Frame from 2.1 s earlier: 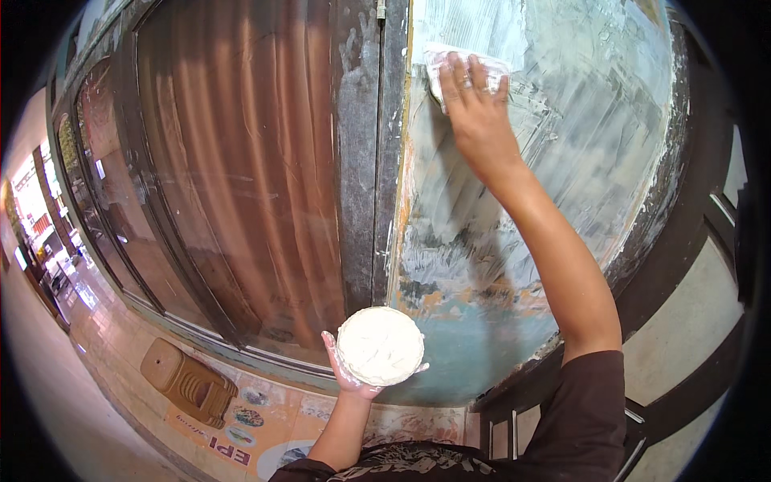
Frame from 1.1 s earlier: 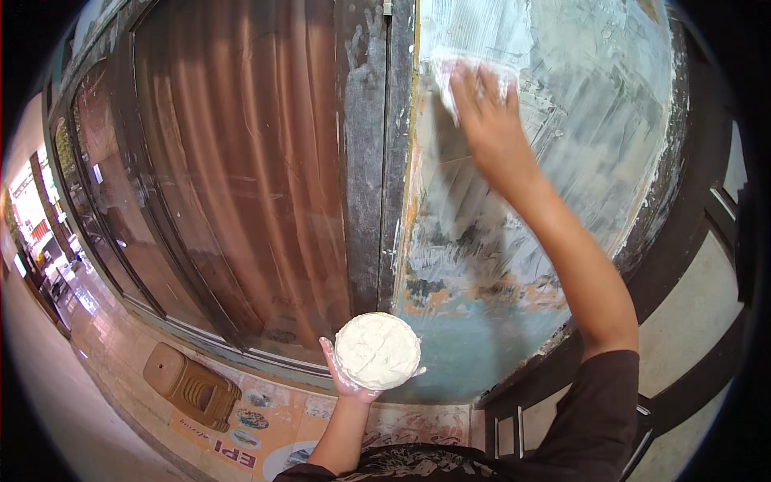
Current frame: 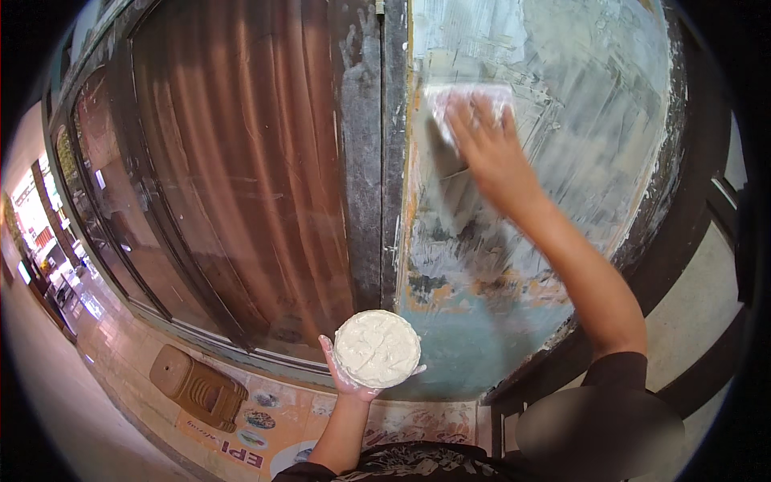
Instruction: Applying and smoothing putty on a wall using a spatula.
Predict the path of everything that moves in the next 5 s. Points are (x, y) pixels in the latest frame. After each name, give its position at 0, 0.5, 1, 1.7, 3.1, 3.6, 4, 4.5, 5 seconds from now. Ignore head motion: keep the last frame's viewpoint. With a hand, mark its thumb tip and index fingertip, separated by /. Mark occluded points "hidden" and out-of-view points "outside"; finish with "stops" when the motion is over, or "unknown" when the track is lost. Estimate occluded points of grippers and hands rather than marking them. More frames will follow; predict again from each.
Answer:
round tub of white putty: (377, 348) (376, 346) (381, 352) (403, 358) (534, 392) (542, 396) (540, 396) (537, 396) (528, 396)
red putty spatula: (469, 110) (462, 208) (474, 255) (479, 304) (570, 330) (570, 343) (559, 351) (548, 347) (540, 322)
left hand: (321, 337)/(377, 313) (318, 335)/(373, 309) (323, 344)/(382, 316) (342, 356)/(395, 322) (477, 375)/(533, 353) (486, 371)/(538, 353) (482, 370)/(536, 352) (482, 368)/(535, 353) (467, 373)/(528, 353)
right hand: (474, 154)/(453, 116) (466, 240)/(445, 209) (475, 283)/(460, 260) (485, 325)/(468, 306) (580, 334)/(575, 320) (575, 341)/(575, 337) (568, 346)/(564, 346) (563, 343)/(551, 344) (564, 325)/(545, 320)

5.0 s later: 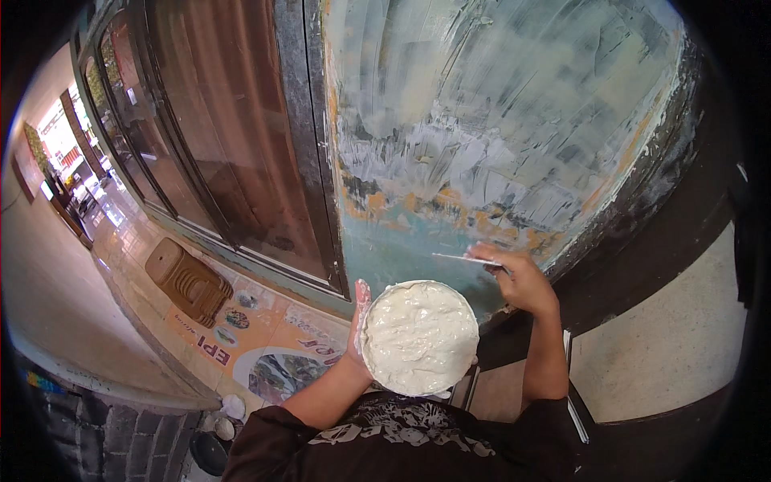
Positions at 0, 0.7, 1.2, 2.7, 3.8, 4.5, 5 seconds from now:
round tub of white putty: (419, 337) (419, 330) (419, 325) (376, 235) (388, 229) (381, 231) (378, 236)
red putty spatula: (469, 259) (468, 290) (452, 296) (422, 194) outside outside outside
right hand: (501, 274)/(473, 257) (471, 267)/(459, 262) (450, 276)/(440, 270) (431, 160)/(419, 156) outside outside outside

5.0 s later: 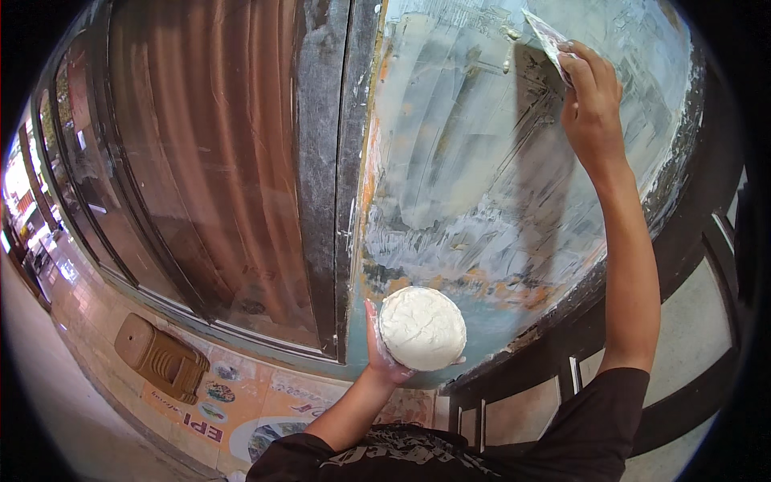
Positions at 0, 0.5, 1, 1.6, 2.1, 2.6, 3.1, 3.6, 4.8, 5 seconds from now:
round tub of white putty: (422, 328) (412, 332) (429, 351) (438, 350) (431, 345) (474, 324) (513, 305) (518, 325) (485, 330) (482, 334)
red putty spatula: (551, 45) (513, 244) (474, 316) (469, 327) (461, 343) (527, 291) (629, 175) (658, 101) stops
left hand: (365, 301)/(427, 288) (346, 303)/(416, 285) (363, 321)/(432, 303) (381, 321)/(442, 304) (380, 319)/(440, 305) (417, 294)/(480, 281) (458, 274)/(517, 265) (469, 298)/(524, 289) (437, 298)/(491, 294) (433, 300)/(490, 298)
right hand: (570, 77)/(558, 59) (544, 251)/(537, 236) (477, 296)/(470, 294) (468, 305)/(465, 309) (455, 319)/(450, 323) (534, 264)/(528, 266) (641, 149)/(641, 159) (671, 101)/(671, 95) (653, 130)/(656, 98) (652, 129)/(655, 98)

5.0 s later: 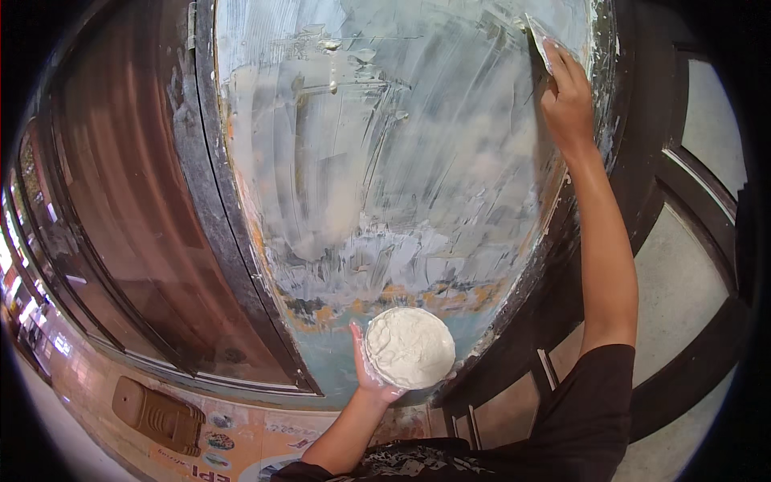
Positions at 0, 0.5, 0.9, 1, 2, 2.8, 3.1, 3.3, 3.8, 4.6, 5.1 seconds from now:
round tub of white putty: (410, 348) (405, 348) (400, 347) (400, 346) hidden (394, 353) (399, 354) (395, 356) (399, 355) (395, 381) (382, 387)
red putty spatula: (543, 42) (543, 48) (536, 38) (540, 38) (526, 39) (472, 119) (536, 33) (480, 119) (531, 76) (391, 270) (367, 284)
left hand: (350, 323)/(412, 311) (347, 325)/(405, 312) (340, 328)/(396, 312) (340, 328)/(396, 312) unknown
right hand: (554, 78)/(544, 41) (545, 89)/(534, 52) (540, 84)/(526, 45) (542, 79)/(529, 39) (531, 78)/(513, 38) (491, 144)/(465, 110) (540, 76)/(529, 32) (487, 149)/(467, 117) (530, 115)/(514, 75) (407, 303)/(390, 283) (382, 318)/(367, 295)

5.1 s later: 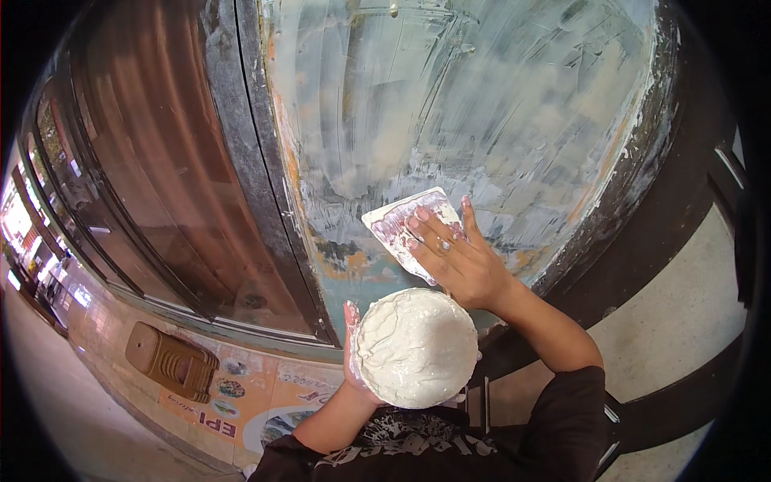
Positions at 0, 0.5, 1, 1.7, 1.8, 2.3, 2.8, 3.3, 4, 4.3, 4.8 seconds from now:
round tub of white putty: (416, 347) (408, 348) (400, 345) (390, 339) (387, 337) (377, 327) (368, 322) (366, 324) (357, 322) stops
red putty spatula: (413, 229) (402, 242) (398, 257) (429, 242) (430, 246) (391, 304) (382, 324) (381, 323) (383, 329) (380, 330) (379, 334)
right hand: (425, 269)/(412, 241) (417, 279)/(404, 253) (414, 284)/(405, 262) (445, 261)/(435, 225) (447, 259)/(433, 229) (421, 325)/(394, 317) (411, 344)/(387, 338) (420, 339)/(385, 338) (426, 344)/(388, 344) stops

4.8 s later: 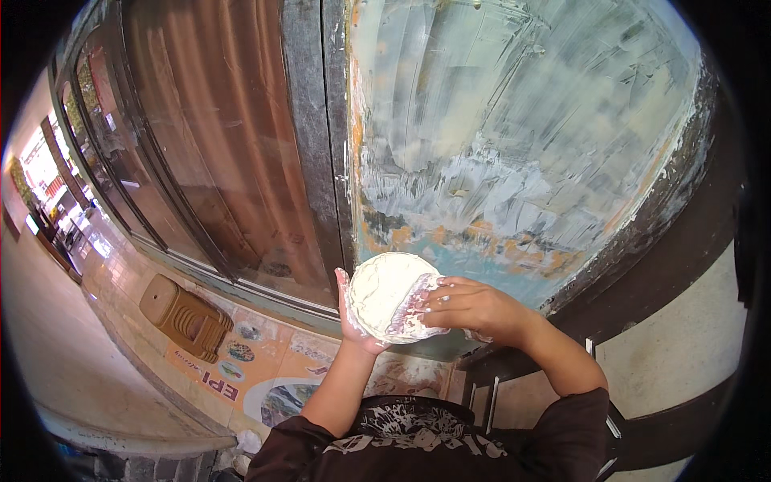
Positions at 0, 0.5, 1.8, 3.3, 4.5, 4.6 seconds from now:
round tub of white putty: (395, 298) (411, 283) (428, 296) (345, 275) (337, 277) (336, 275)
red putty spatula: (418, 307) (466, 221) outside (463, 65) (445, 135) (471, 31)
left hand: (336, 271)/(394, 256) (347, 252)/(408, 238) (363, 273)/(425, 254) (282, 252)/(345, 233) (288, 246)/(350, 239) (285, 246)/(349, 238)
right hand: (456, 326)/(424, 320) (490, 227)/(478, 203) (483, 39)/(462, 5) (463, 116)/(441, 73) (446, 182)/(426, 138) (477, 98)/(449, 44)

